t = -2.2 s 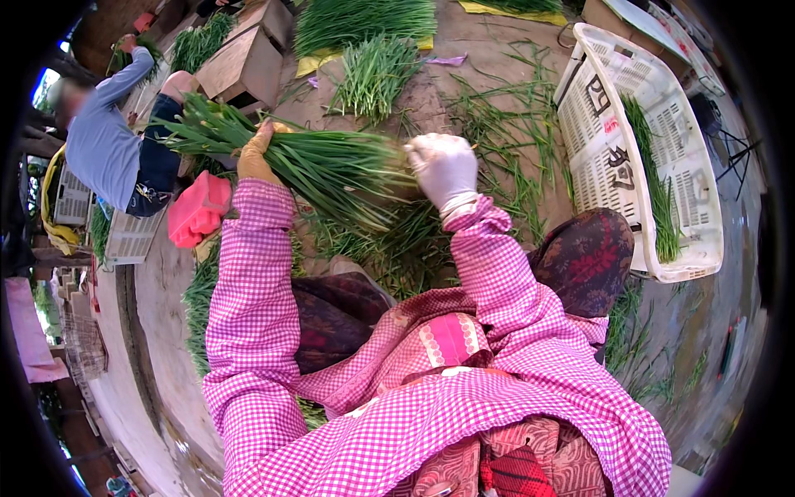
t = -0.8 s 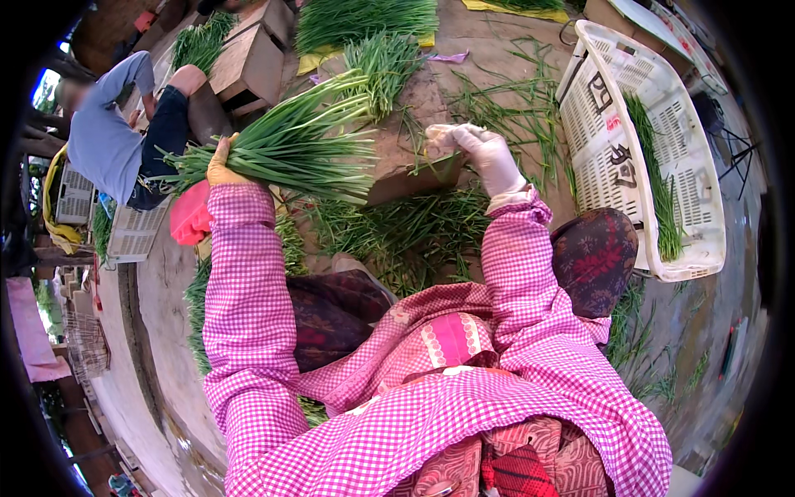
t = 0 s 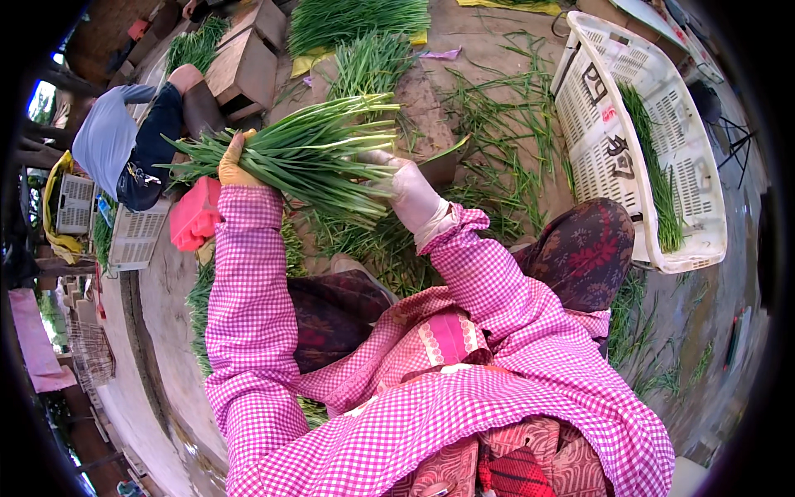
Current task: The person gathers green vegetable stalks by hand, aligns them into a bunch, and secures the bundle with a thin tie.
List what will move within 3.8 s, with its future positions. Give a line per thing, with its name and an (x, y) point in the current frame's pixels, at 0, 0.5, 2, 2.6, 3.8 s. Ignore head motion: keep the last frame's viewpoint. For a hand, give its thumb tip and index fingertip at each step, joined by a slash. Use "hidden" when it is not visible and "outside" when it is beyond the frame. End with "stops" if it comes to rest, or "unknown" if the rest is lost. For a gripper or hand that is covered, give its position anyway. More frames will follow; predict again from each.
bunch of green stalks: (288, 155) (269, 162) (222, 204) (224, 205) (246, 206)
left hand: (237, 136)/(249, 134) (214, 138)/(225, 140) (156, 167)/(168, 183) (160, 162)/(173, 180) (178, 150)/(192, 170)
right hand: (360, 177)/(349, 161) (376, 190)/(373, 179) (370, 184)/(363, 167) (386, 166)/(383, 165) (336, 182)/(331, 182)

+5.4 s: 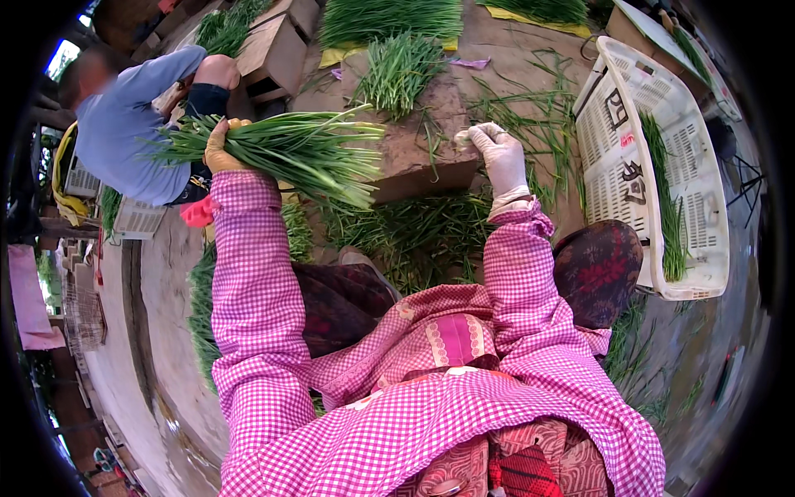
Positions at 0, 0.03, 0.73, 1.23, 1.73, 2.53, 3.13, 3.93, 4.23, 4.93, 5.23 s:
bunch of green stalks: (276, 145) (276, 146) (307, 148) (294, 147) (311, 146) (312, 149) (397, 130) (480, 153) (488, 155) (475, 145) (450, 160)
left hand: (223, 122)/(226, 125) (224, 122)/(228, 125) (258, 120)/(267, 122) (243, 126)/(253, 126) (265, 115)/(274, 118) (270, 120)/(281, 121) (398, 130)/(397, 123) (431, 189)/(423, 189) (432, 192)/(429, 188) (469, 229)/(454, 195) (450, 230)/(444, 218)
right hand: (469, 126)/(464, 134) (469, 127)/(464, 132) (376, 178)/(369, 165) (457, 142)/(452, 137) (413, 142)/(413, 136) (463, 129)/(477, 107) (390, 181)/(405, 143) (486, 140)/(470, 113) (503, 140)/(483, 111) (475, 154)/(458, 126) (511, 133)/(490, 125)

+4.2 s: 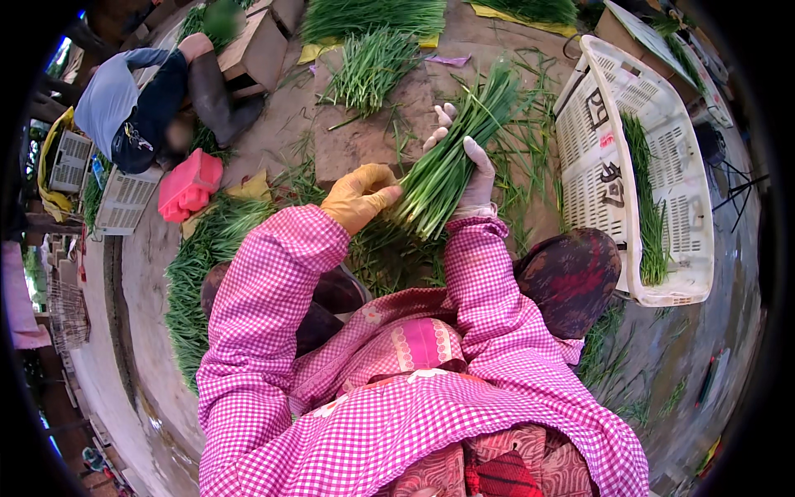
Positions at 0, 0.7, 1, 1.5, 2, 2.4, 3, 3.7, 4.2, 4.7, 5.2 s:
bunch of green stalks: (455, 154) (443, 143) (419, 159) (403, 158) (416, 168) (405, 163) (376, 146) (385, 151) (392, 157) (396, 168) (399, 168)
left hand: (395, 191)/(394, 188) (434, 229)/(421, 195) (415, 230)/(410, 217) (407, 213)/(407, 212) (412, 231)/(407, 225) (405, 223)/(416, 215) (373, 209)/(400, 199) (380, 215)/(408, 195) (393, 219)/(410, 209) (400, 227)/(401, 224) (402, 231)/(398, 226)
right hand: (470, 139)/(452, 109) (439, 153)/(425, 125) (481, 132)/(460, 124) (551, 133)/(547, 127) (491, 138)/(496, 137) (516, 138)/(513, 139) (404, 203)/(388, 185) (476, 135)/(466, 129) (454, 142)/(451, 144) (525, 146)/(537, 134) (493, 142)/(496, 137)

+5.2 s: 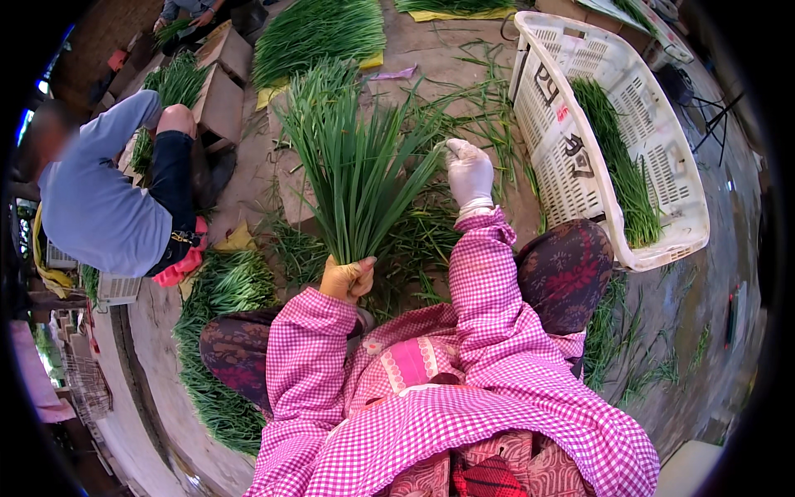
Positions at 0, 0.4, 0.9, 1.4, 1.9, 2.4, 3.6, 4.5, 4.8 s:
bunch of green stalks: (353, 199) (354, 201) (369, 207) (367, 202) (372, 204) (374, 205) (375, 203) (380, 203) (354, 201)
left hand: (369, 258)/(365, 254) (372, 260)/(365, 254) (376, 272)/(372, 261) (376, 271)/(373, 258) (378, 270)/(371, 253) (380, 273)/(374, 252) (373, 272)/(366, 245) (375, 273)/(367, 244) (361, 267)/(352, 239)
right hand: (442, 149)/(444, 142) (488, 126)/(491, 117) (436, 165)/(434, 144) (438, 155)/(435, 151) (473, 122)/(474, 115) (415, 166)/(420, 156) (464, 134)/(464, 141) (447, 143)/(448, 158) (476, 137)/(477, 135)

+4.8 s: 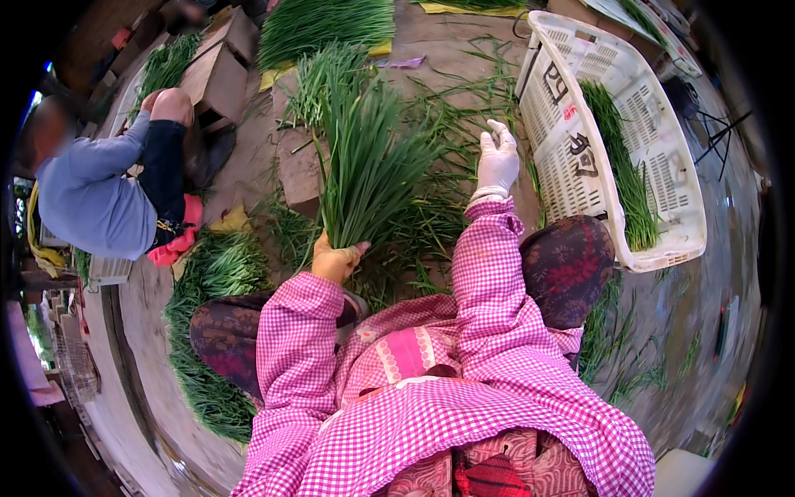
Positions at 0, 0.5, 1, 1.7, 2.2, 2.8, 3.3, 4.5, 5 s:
bunch of green stalks: (358, 184) (341, 172) (328, 168) (336, 168) (326, 173) (319, 166) (351, 172) (365, 178) (374, 186)
left hand: (360, 251)/(352, 223) (318, 229)/(308, 205) (313, 226)/(295, 203) (311, 234)/(295, 199) (312, 230)/(292, 199) (316, 220)/(294, 202) (331, 232)/(319, 205) (342, 235)/(327, 207) (347, 243)/(333, 213)
right hand: (485, 129)/(485, 127) (329, 209)/(348, 236) (440, 128)/(418, 141) (317, 217)/(324, 237) (382, 170)/(390, 153) (365, 191)/(368, 199) (470, 115)/(465, 115) (427, 138)/(435, 143) (508, 121)/(502, 124)

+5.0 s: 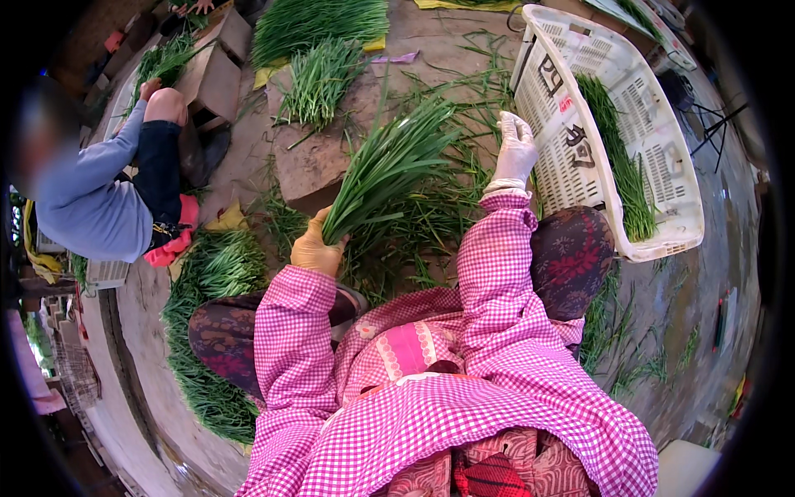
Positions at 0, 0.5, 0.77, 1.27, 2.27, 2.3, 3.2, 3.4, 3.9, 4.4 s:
bunch of green stalks: (370, 180) (365, 176) (325, 166) (294, 174) (328, 207) (324, 208) (317, 208) (314, 207) (318, 210) (321, 210)
left hand: (344, 238)/(330, 208) (342, 233)/(329, 207) (330, 234)/(317, 205) (322, 217)/(312, 212) (340, 215)/(337, 194) (340, 217)/(339, 195) (348, 225)/(349, 219) (343, 221)/(344, 214) (345, 224)/(347, 218) (348, 222)/(351, 219)
right hand: (504, 112)/(498, 116) (499, 113)/(485, 120) (514, 119)/(504, 112) (378, 189)/(384, 156) (339, 235)/(328, 233) (338, 240)/(327, 239) (337, 194)/(347, 182) (347, 178)/(348, 186) (361, 152)/(369, 139) (407, 127)/(407, 121)

